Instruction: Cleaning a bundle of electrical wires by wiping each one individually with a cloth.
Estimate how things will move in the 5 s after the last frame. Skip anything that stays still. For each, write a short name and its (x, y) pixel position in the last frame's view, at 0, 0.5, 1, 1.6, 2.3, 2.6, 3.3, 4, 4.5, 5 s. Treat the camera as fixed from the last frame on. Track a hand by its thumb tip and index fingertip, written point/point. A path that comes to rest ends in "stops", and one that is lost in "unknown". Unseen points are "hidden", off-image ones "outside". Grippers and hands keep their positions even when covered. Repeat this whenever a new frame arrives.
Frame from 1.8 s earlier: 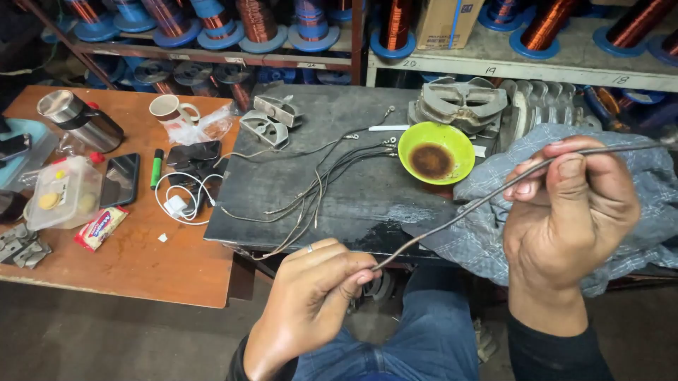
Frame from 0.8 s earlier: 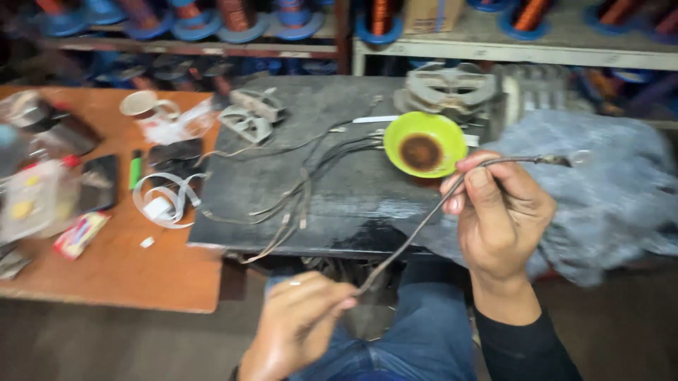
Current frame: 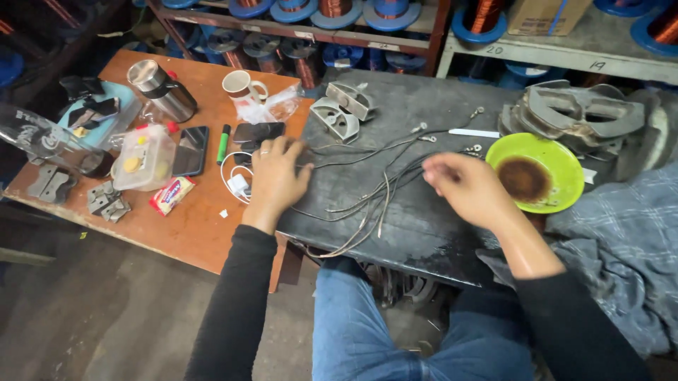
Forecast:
grey wire with ring terminal: (355, 160) (367, 150) (375, 163) (355, 143) (352, 151) stops
grey wire with ring terminal: (355, 149) (358, 153) (359, 163) (336, 152) (334, 158) stops
dark wire with ring terminal: (390, 164) (390, 164) (390, 164) (390, 164) (404, 175) (436, 183) (465, 236) (421, 251) (461, 249) (443, 249)
small dark wiping pad: hidden hidden hidden hidden (509, 258) (520, 271) (525, 184) (542, 178) (536, 184) (464, 246)
left hand: (310, 169)/(305, 149) (337, 147)/(337, 143) (376, 170)/(367, 160) (354, 151)/(348, 140) (386, 151)/(379, 156) (429, 228)/(420, 227) (428, 274)/(421, 268) (384, 271)/(382, 262) (430, 252)/(428, 246) (429, 248)/(430, 242)
right hand: (429, 175)/(424, 167) (471, 242)/(462, 235) (475, 244)/(468, 239) (475, 243)/(466, 241) (502, 286)/(498, 262) (527, 279)/(522, 265) (527, 183)/(519, 178) (534, 181)/(530, 170) (527, 184)/(531, 176) (464, 259)/(468, 258)

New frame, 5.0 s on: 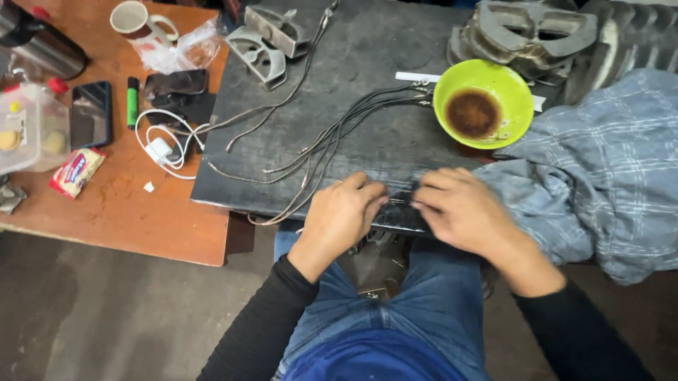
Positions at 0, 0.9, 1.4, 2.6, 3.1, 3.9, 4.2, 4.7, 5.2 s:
small dark wiping pad: (417, 195) (399, 194) (398, 195) (400, 192) (400, 192) (434, 188) (426, 188) (413, 190) (407, 192)
right hand: (417, 208)/(421, 207) (398, 203)/(401, 206) (400, 202)/(397, 199) (402, 200)/(399, 196) (401, 201)/(405, 200) (433, 196)/(433, 193) (426, 196)/(424, 194) (410, 196)/(410, 195) (405, 195)/(407, 195)

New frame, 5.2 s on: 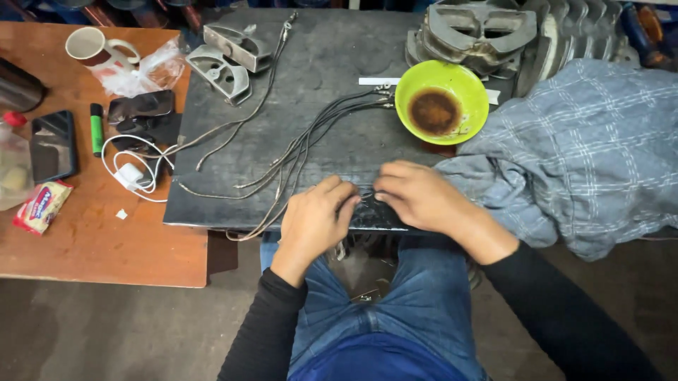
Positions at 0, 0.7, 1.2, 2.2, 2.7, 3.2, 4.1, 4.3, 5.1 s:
dark wire with ring terminal: (367, 196) (370, 208) (358, 207) (349, 206) (349, 207) (353, 205) (357, 205) (377, 197) (364, 201)
small dark wiping pad: (378, 192) (489, 199) (427, 206) hidden hidden (368, 199) (428, 199) (421, 198) (404, 193)
left hand: (357, 201)/(356, 199) (332, 213)/(330, 213) (331, 216)/(332, 217) (338, 207)/(339, 207) (338, 207)/(338, 208) (342, 207)/(340, 208) (341, 203)/(341, 204) (373, 208)/(369, 194) (389, 196)/(386, 195)
right hand: (376, 194)/(378, 194) (467, 207)/(468, 194) (423, 214)/(420, 213) (360, 205)/(360, 206) (357, 206)/(356, 208) (364, 203)/(366, 205) (425, 209)/(424, 203) (419, 205)/(417, 204) (403, 200)/(406, 201)

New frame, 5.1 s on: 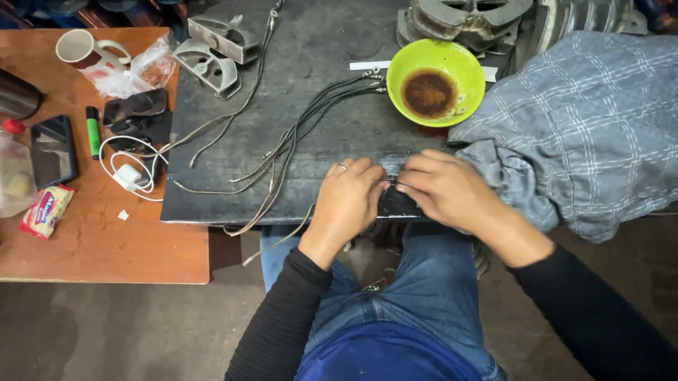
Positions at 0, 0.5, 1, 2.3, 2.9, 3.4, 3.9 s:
small dark wiping pad: (400, 181) (400, 180) (408, 181) (412, 194) (407, 186) (426, 189) (411, 184)
right hand: (399, 188)/(403, 188) (399, 186)/(403, 186) (406, 190)/(410, 190) (413, 197)/(409, 194) (410, 193)/(411, 194) (426, 194)/(424, 185) (410, 193)/(412, 190)

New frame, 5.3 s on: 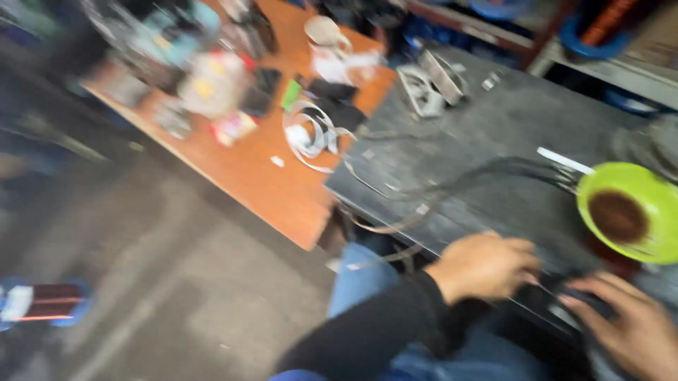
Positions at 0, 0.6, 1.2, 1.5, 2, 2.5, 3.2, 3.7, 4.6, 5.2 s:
dark wire with ring terminal: (434, 257) (472, 267) (481, 269) (501, 280) (502, 280) (498, 276) (487, 270) stops
small dark wiping pad: (588, 300) (543, 303) (540, 298) (566, 309) (527, 286) (513, 279) (541, 298) stops
left hand: (533, 281)/(533, 276) (512, 289)/(510, 286) (520, 289)/(522, 286) (490, 280)/(493, 277) (494, 280)/(496, 276) (492, 275)/(492, 271) (472, 268)/(472, 264) stops
right hand: (565, 304)/(564, 290) (529, 298)/(534, 300) (531, 304)/(538, 306) (569, 318)/(569, 318) (527, 296)/(529, 302) (516, 301)/(510, 289) (500, 323)/(544, 292) (503, 321)/(550, 290) (455, 310)/(504, 275) (492, 324)/(546, 293)

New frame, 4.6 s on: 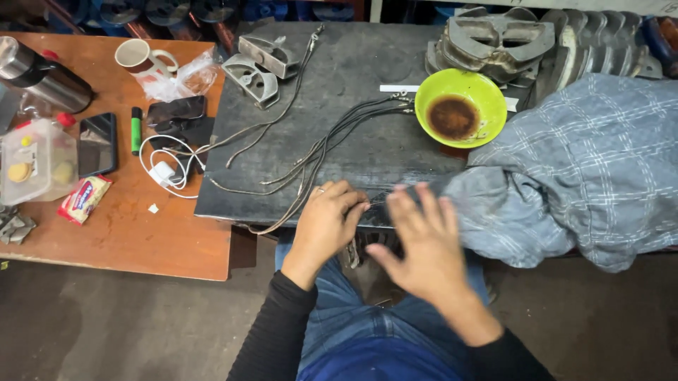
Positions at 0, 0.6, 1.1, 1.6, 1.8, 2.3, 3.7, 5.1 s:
small dark wiping pad: (425, 201) (424, 203) (423, 209) (432, 210) (435, 210) (433, 208) hidden hidden
right hand: (367, 250)/(390, 199) (399, 243)/(425, 196) (399, 250)/(424, 201) (387, 251)/(406, 204) (403, 249)/(431, 204) (407, 251)/(432, 202) (378, 249)/(388, 199) (372, 247)/(377, 199)

